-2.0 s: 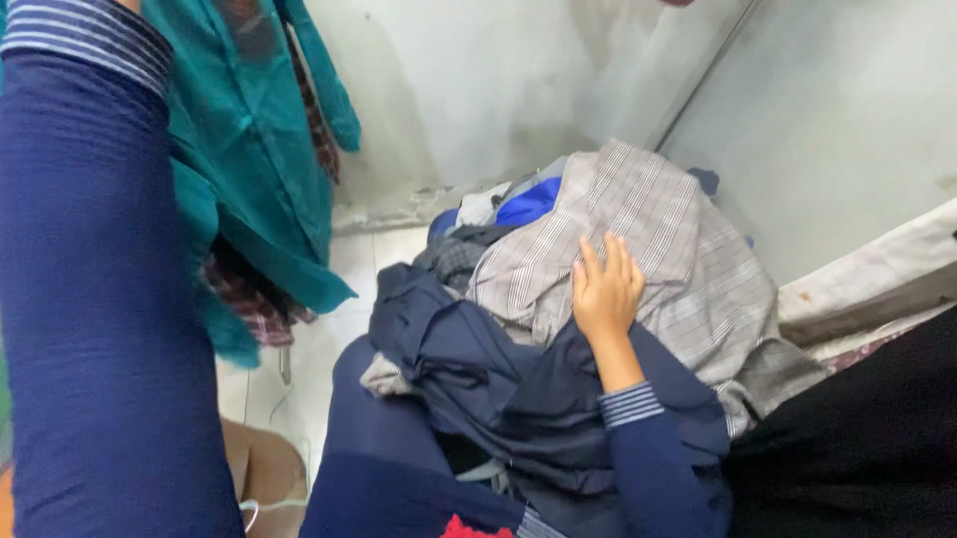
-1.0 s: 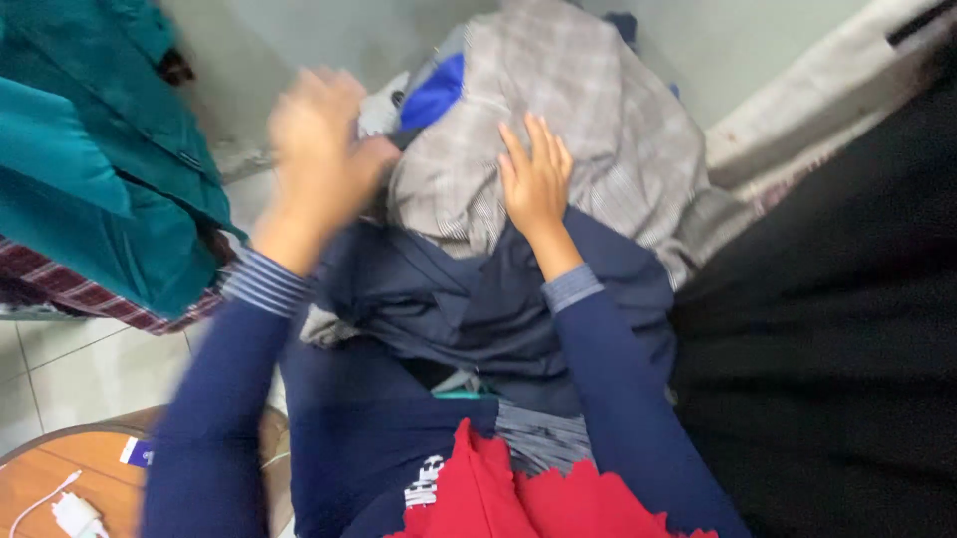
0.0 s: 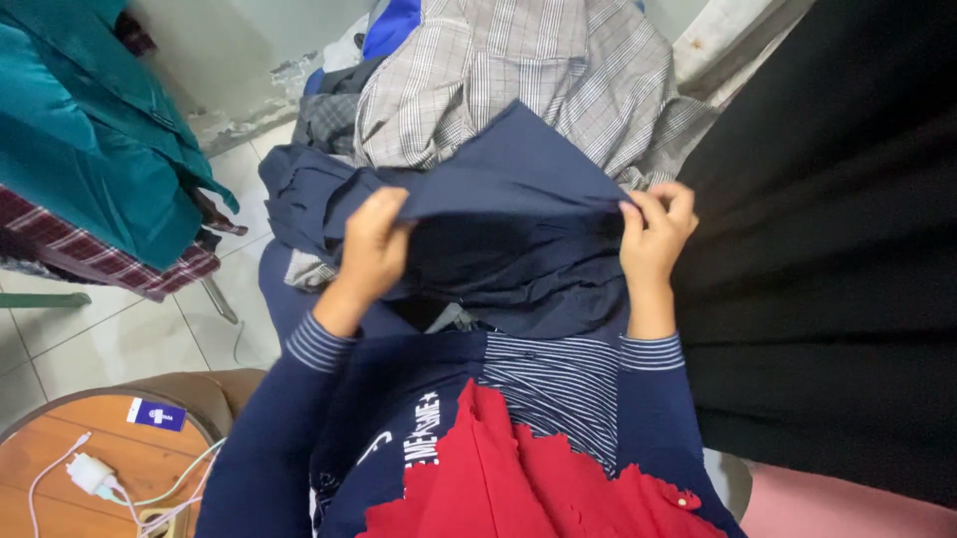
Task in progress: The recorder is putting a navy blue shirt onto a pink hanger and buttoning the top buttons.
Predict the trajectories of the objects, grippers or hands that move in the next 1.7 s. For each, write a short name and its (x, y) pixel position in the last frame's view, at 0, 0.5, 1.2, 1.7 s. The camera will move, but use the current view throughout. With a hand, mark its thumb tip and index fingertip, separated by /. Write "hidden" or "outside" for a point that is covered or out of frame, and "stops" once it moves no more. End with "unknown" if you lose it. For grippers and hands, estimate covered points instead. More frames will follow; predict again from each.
navy blue button-up shirt: (486, 224) (461, 306) (427, 208) (443, 116)
left hand: (417, 221)/(420, 207) (423, 369)/(408, 358) (60, 91)/(73, 77) (409, 191)/(409, 175)
right hand: (615, 203)/(624, 198) (552, 353)/(543, 349) (715, 202)/(708, 181) (583, 118)/(593, 81)

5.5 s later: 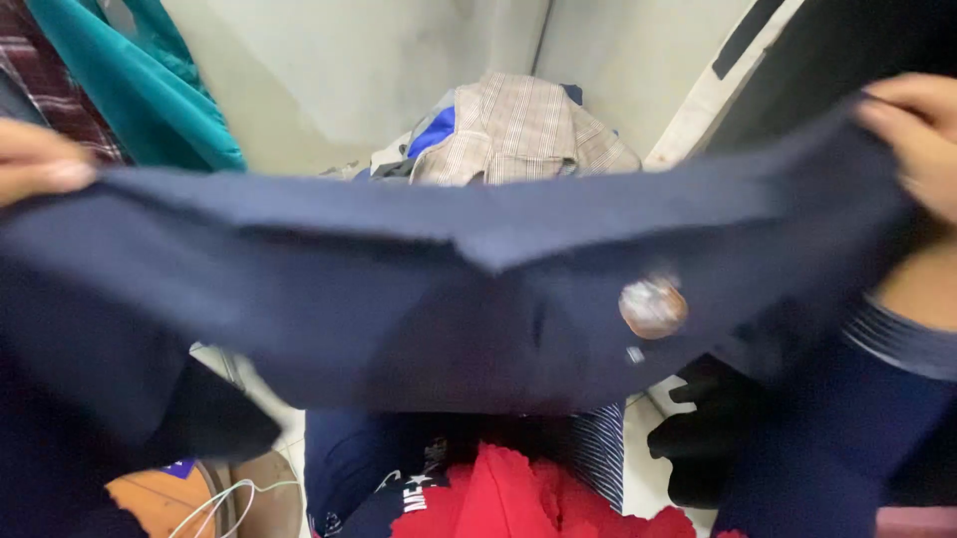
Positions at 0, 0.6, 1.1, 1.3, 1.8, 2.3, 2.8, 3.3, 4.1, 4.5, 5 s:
navy blue button-up shirt: (478, 291) (477, 232) (482, 250) (481, 253) (479, 250) (474, 250) (477, 242) (484, 247) (480, 263) stops
left hand: (92, 157)/(109, 154) (372, 277)/(350, 270) (341, 308)/(330, 315) (335, 310)/(329, 316) (359, 298)/(328, 274) (437, 258)/(417, 224) (403, 261)/(376, 234) (331, 319)/(330, 303) (460, 166)/(466, 152) (471, 168)/(472, 160) (475, 180)/(468, 176)
right hand: (845, 97)/(837, 86) (587, 272)/(609, 251) (617, 295)/(621, 290) (596, 293)/(616, 287) (599, 288)/(613, 278) (512, 238)/(524, 205) (542, 251)/(563, 228) (620, 307)/(630, 298) (485, 169)/(467, 154) (481, 165)/(478, 158) (481, 171)/(475, 169)

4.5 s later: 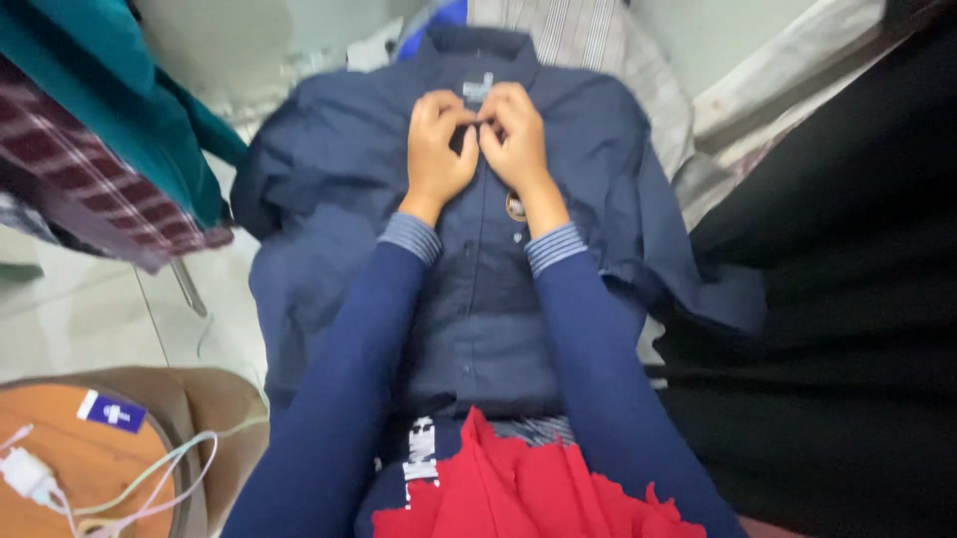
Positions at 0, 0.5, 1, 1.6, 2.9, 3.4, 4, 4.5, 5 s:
left hand: (471, 129)/(473, 120) (474, 143)/(467, 138) (472, 145)/(468, 140) (465, 148)/(462, 146) (465, 146)/(475, 131) (464, 143)/(469, 133) (461, 141)/(472, 129) (481, 177)/(473, 165) (474, 183)/(471, 186)
right hand: (483, 124)/(481, 117) (482, 131)/(476, 129) (482, 136)/(479, 132) (466, 154)/(471, 143) (470, 151)/(472, 146) (465, 146)/(465, 142) (480, 151)/(485, 148) (518, 148)/(532, 109) (495, 155)/(492, 118)

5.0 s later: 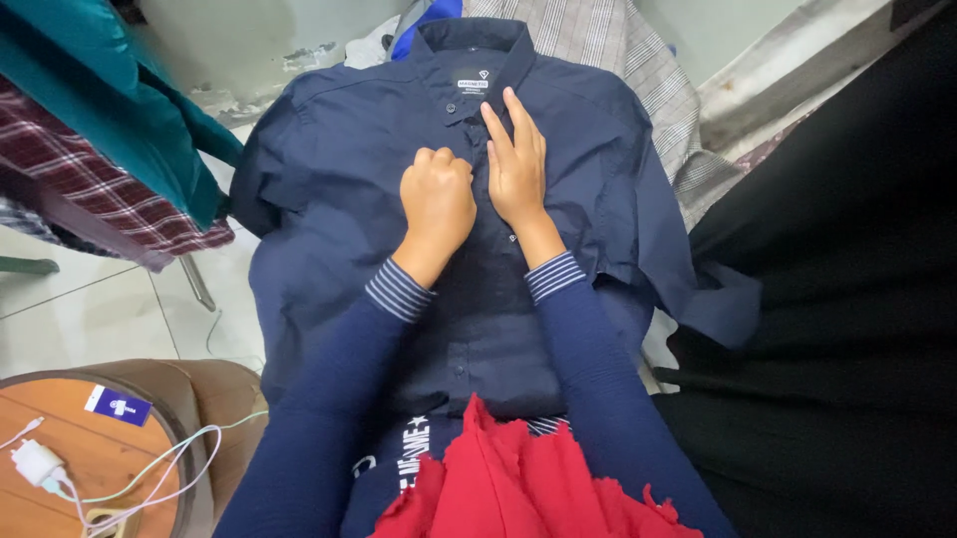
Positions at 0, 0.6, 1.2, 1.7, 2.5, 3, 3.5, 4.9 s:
left hand: (465, 173)/(463, 176) (468, 177)/(463, 174) (484, 174)/(481, 172) (471, 175)/(475, 154) (476, 235)/(470, 228) (469, 240)/(463, 240) (473, 253)/(465, 250) (467, 253)/(459, 250)
right hand: (488, 143)/(484, 105) (490, 146)/(484, 108) (488, 145)/(481, 106) (488, 154)/(479, 138) (516, 161)/(516, 147) (519, 159)/(514, 134) (523, 164)/(520, 140) (514, 169)/(511, 144)

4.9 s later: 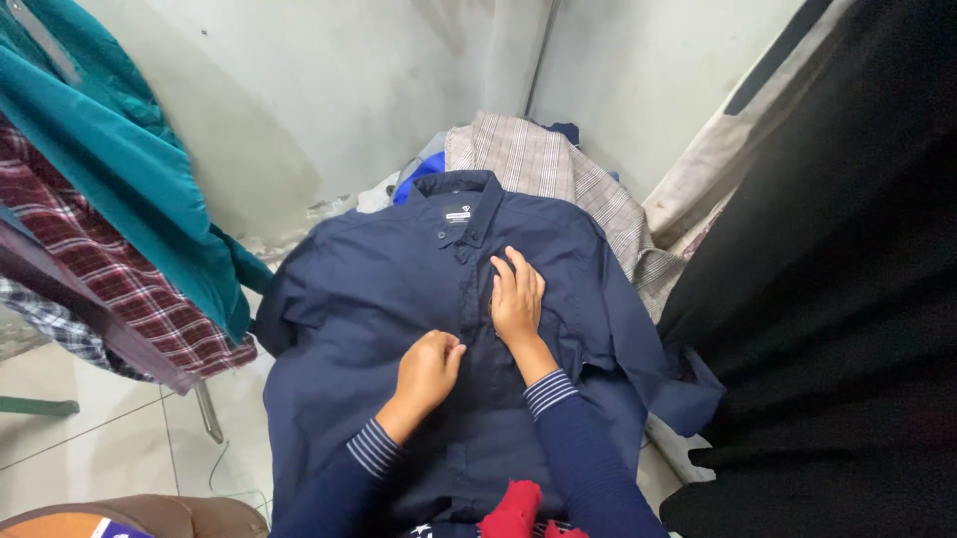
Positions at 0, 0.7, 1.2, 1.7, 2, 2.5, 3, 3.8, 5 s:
navy blue button-up shirt: (467, 347) (467, 345) (473, 345) (469, 347) (464, 343) (458, 345) (450, 323) (448, 288) (445, 380)
left hand: (460, 350)/(453, 348) (451, 348)/(444, 347) (463, 347)/(458, 343) (486, 357)/(487, 347) (451, 311)/(459, 293) (448, 306)/(459, 290) (439, 212)/(401, 175) (407, 199)/(408, 201) (358, 340)/(368, 326)
right hand: (496, 275)/(492, 256) (496, 277)/(492, 258) (497, 276)/(493, 257) (495, 277)/(491, 259) (494, 277)/(491, 259) (460, 265)/(480, 232) (494, 210)/(504, 189) (484, 193)/(493, 175) (536, 267)/(516, 232)

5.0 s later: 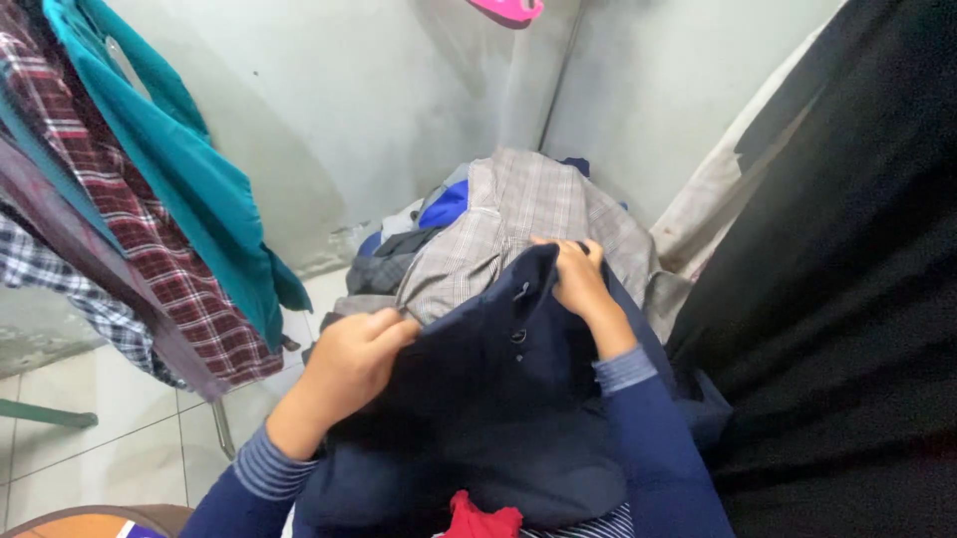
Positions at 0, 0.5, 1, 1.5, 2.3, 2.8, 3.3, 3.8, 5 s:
navy blue button-up shirt: (478, 389) (496, 428) (500, 376) (499, 365) (502, 374) (494, 364) (484, 371) (486, 381) (466, 353)
pink plastic hanger: (505, 10) hidden hidden hidden hidden hidden hidden hidden (460, 10)
left hand: (410, 340)/(420, 328) (232, 356)/(257, 343) (367, 361)/(348, 368) (354, 393)/(349, 398) (498, 279)/(499, 245) (488, 285)/(486, 254) (484, 288)/(482, 257) (482, 289)/(481, 260) (505, 285)/(506, 249)
right hand: (562, 288)/(545, 254) (747, 415)/(723, 388) (607, 351)/(618, 345) (598, 395)/(613, 368) (496, 284)/(502, 256) (504, 274)/(504, 260) (518, 284)/(507, 264) (521, 284)/(513, 269) outside

